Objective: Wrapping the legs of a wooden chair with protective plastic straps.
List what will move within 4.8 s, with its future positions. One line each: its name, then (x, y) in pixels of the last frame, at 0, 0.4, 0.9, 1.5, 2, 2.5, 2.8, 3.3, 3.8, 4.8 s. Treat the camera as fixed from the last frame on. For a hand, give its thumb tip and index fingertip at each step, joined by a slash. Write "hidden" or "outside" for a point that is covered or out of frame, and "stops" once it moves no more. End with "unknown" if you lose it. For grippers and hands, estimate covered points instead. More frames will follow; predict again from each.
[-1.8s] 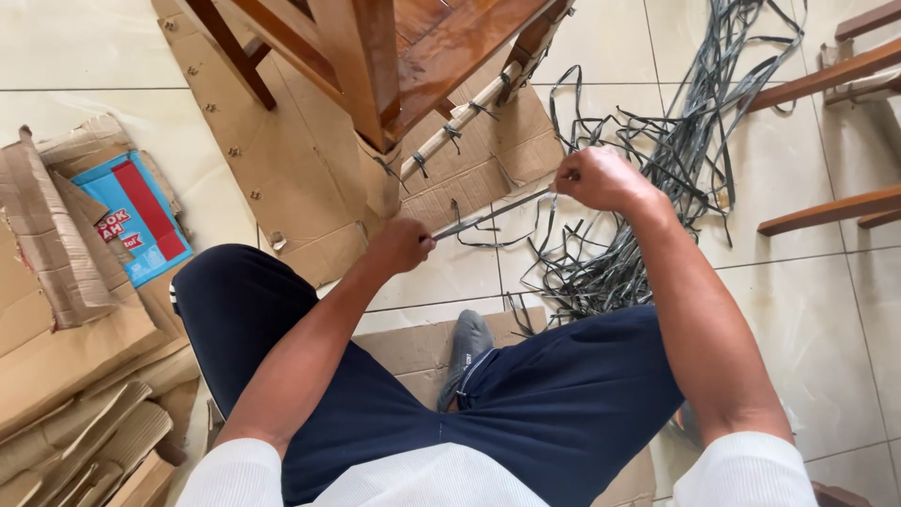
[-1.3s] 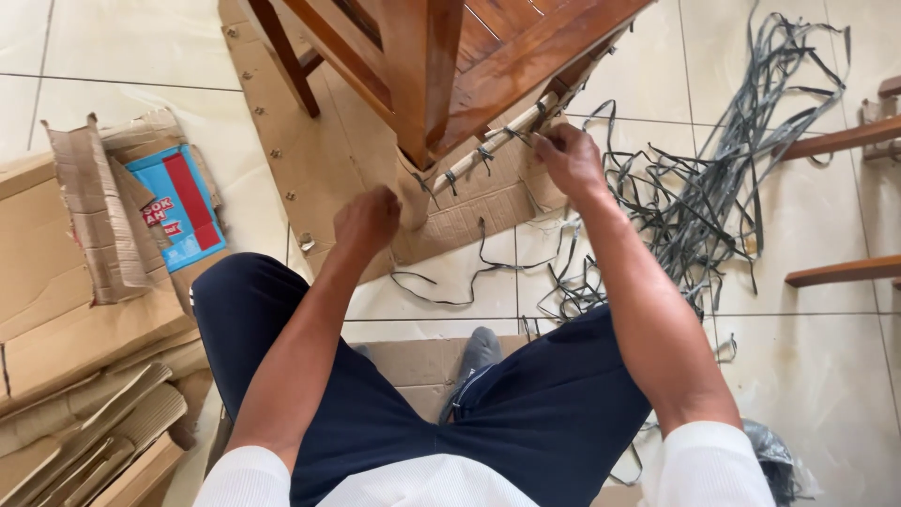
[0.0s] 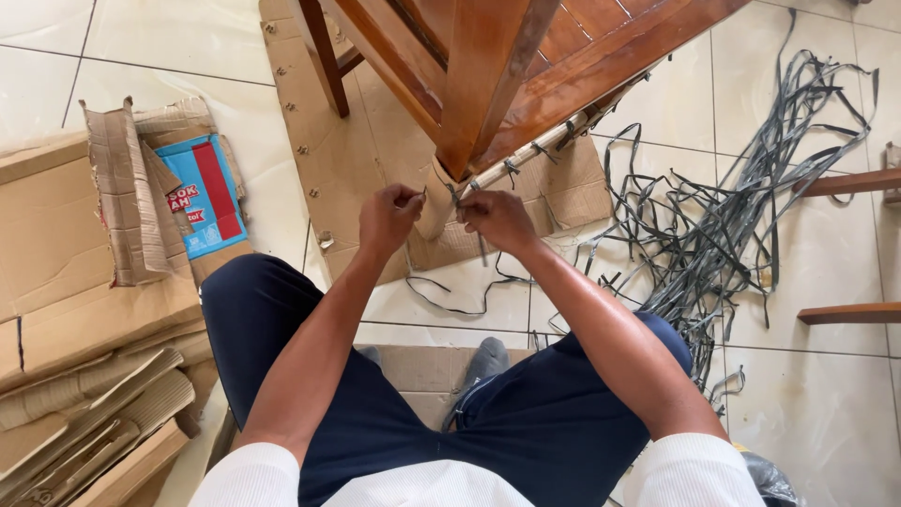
short dark plastic strap: (458, 201) (458, 203) (452, 216) (449, 235) (449, 237) (451, 218) (450, 217) (454, 214) (448, 221) (445, 216)
left hand: (421, 195)/(416, 201) (426, 204)/(426, 209) (436, 217)/(436, 220) (443, 224)/(442, 232) (447, 231)/(446, 235) (448, 232)/(450, 236) (452, 245)/(455, 246) (449, 242)/(450, 237) (437, 252)/(443, 249) (436, 219)/(435, 231)
right hand: (464, 214)/(460, 209) (465, 216)/(463, 221) (461, 222)/(458, 223) (451, 256)/(450, 253) (451, 267)/(456, 265) (448, 226)/(448, 216) (447, 226)/(450, 224) (469, 224)/(462, 215) (461, 231)/(453, 223) (453, 225)/(458, 216)

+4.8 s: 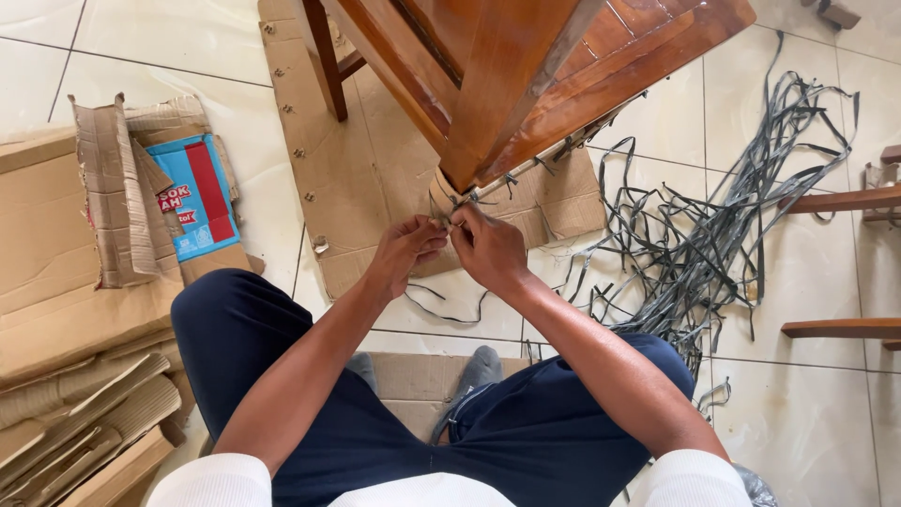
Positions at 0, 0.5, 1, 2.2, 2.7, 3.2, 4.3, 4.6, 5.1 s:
left hand: (435, 222)/(434, 234) (433, 242)/(438, 224) (421, 227)/(419, 225) (419, 209)/(429, 207) (427, 236)/(435, 233) (437, 232)/(430, 232) (436, 215)/(436, 224) stops
right hand: (453, 229)/(458, 221) (452, 238)/(448, 231) (467, 225)/(469, 225) (473, 238)/(468, 230) (451, 237)/(442, 217) (447, 231)/(442, 220) (448, 225)/(452, 221) (446, 230)/(443, 222) (444, 235)/(442, 225)

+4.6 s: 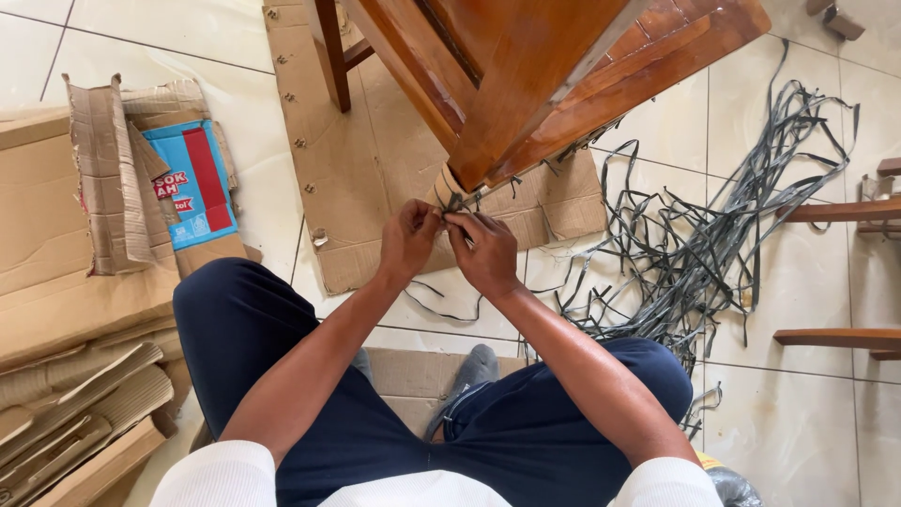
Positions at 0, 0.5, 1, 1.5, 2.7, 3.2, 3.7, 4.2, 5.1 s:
left hand: (435, 208)/(438, 217) (435, 211)/(435, 220) (436, 224)/(440, 216) (436, 224)/(442, 215) (439, 222)/(442, 213) (435, 221)/(436, 212) (423, 216)/(426, 208) (430, 209)/(429, 197) (445, 212)/(441, 206)
right hand: (451, 226)/(448, 218) (448, 231)/(447, 221) (450, 227)/(448, 218) (449, 227)/(451, 219) (454, 224)/(453, 224) (455, 224)/(454, 222) (468, 227)/(465, 221) (461, 238)/(461, 232) (454, 240)/(458, 243)

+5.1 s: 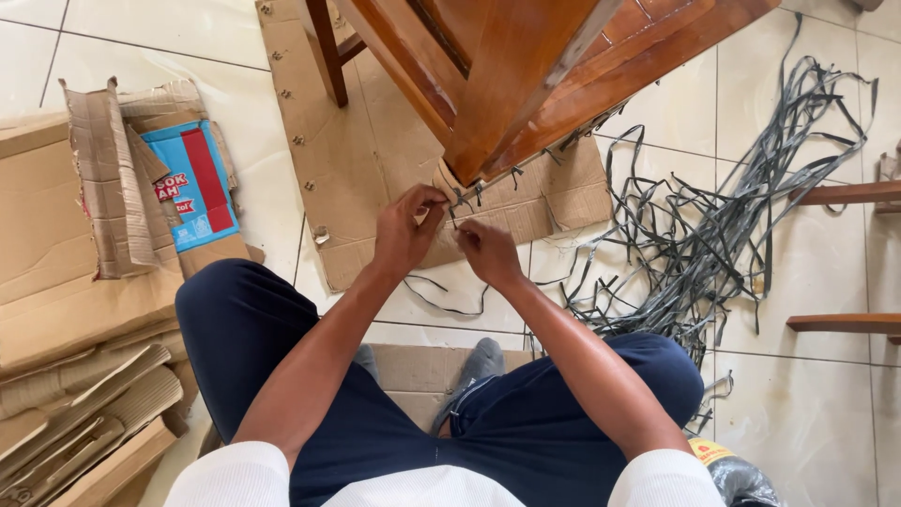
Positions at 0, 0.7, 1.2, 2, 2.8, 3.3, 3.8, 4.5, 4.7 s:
short dark plastic strap: (481, 306) (481, 306) (492, 304) (437, 304) (461, 274) (516, 219) (457, 213) (456, 208) (461, 216)
left hand: (444, 206)/(440, 200) (436, 200)/(431, 194) (431, 237)/(424, 222) (434, 264)/(439, 242) (422, 227)/(417, 226) (421, 192)/(422, 172) (420, 203)/(439, 160) (423, 196)/(432, 177) (422, 197)/(419, 195)
right hand: (455, 234)/(460, 237) (448, 306)/(437, 289) (449, 305)/(439, 300) (430, 280)/(434, 274) (473, 239)/(477, 248) (522, 196)/(519, 193) (468, 202)/(462, 196) (468, 207)/(458, 194) (475, 202)/(472, 202)

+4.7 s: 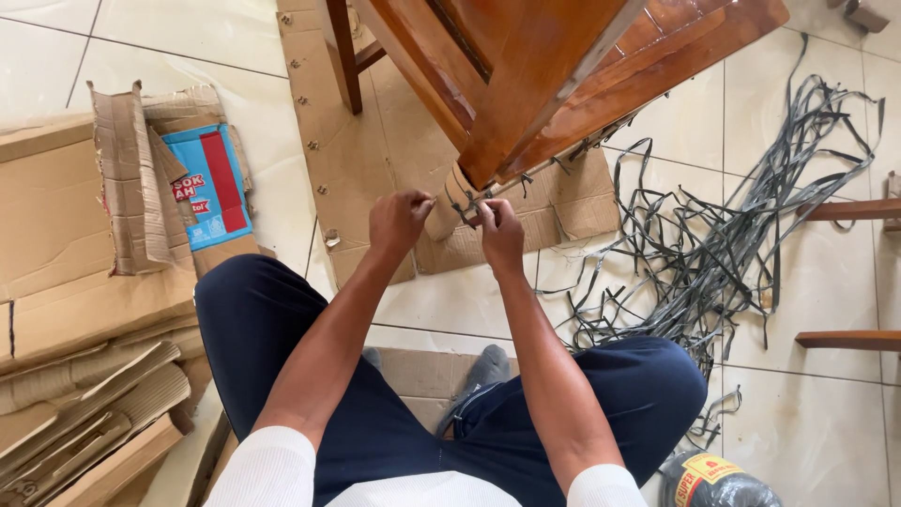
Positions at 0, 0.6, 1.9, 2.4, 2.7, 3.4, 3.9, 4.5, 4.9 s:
short dark plastic strap: (476, 208) (471, 230) (455, 241) (454, 239) (453, 240) (448, 244) (453, 241) stops
left hand: (431, 200)/(428, 198) (436, 228)/(432, 232) (454, 247)/(452, 252) (444, 256)/(449, 248) (440, 263)/(443, 255) (437, 255)/(438, 252) (439, 227)/(444, 240) (441, 225)/(448, 244) (446, 242)/(451, 238)
right hand: (483, 205)/(480, 206) (476, 239)/(472, 237) (468, 251)/(469, 251) (460, 238)/(459, 243) (458, 246)/(457, 238) (456, 260)/(454, 249) (460, 254)/(460, 251) (459, 247)/(463, 245) (457, 254)/(453, 244)

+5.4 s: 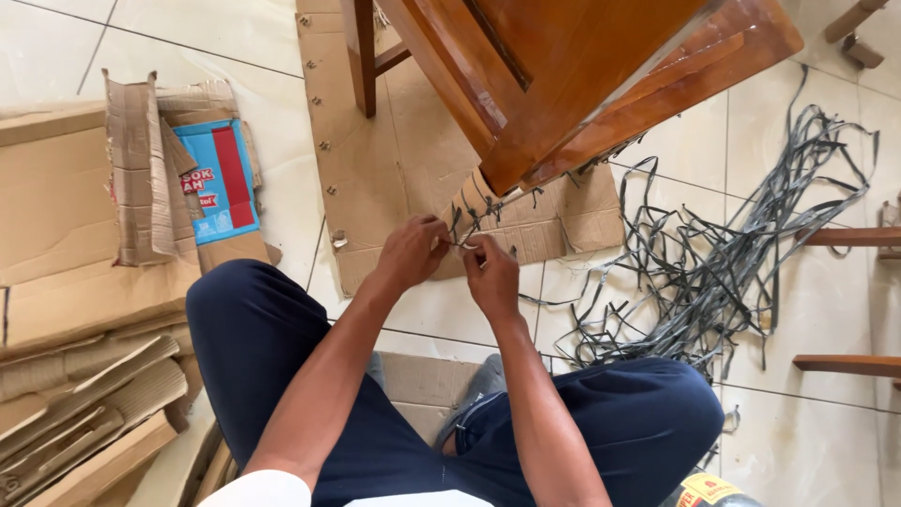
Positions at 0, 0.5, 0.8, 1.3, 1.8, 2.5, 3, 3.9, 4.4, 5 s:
short dark plastic strap: (459, 244) (469, 228) (468, 228) (464, 229) (454, 240) (459, 235) stops
left hand: (443, 245)/(443, 243) (440, 222)/(436, 222) (436, 221)/(432, 221) (431, 225)/(439, 220) (442, 244)/(446, 242) (455, 230)/(451, 235) (454, 233)/(452, 236) (449, 233)/(449, 233) (448, 221)/(447, 223) (453, 221)/(453, 220)
right hand: (466, 251)/(469, 245) (490, 242)/(495, 242) (489, 242)/(494, 243) (480, 249)/(475, 241) (459, 249)/(456, 232) (458, 245)/(458, 237) (465, 241)/(466, 241) (456, 245)/(452, 237) (459, 247)/(460, 246) (459, 252)/(460, 256)

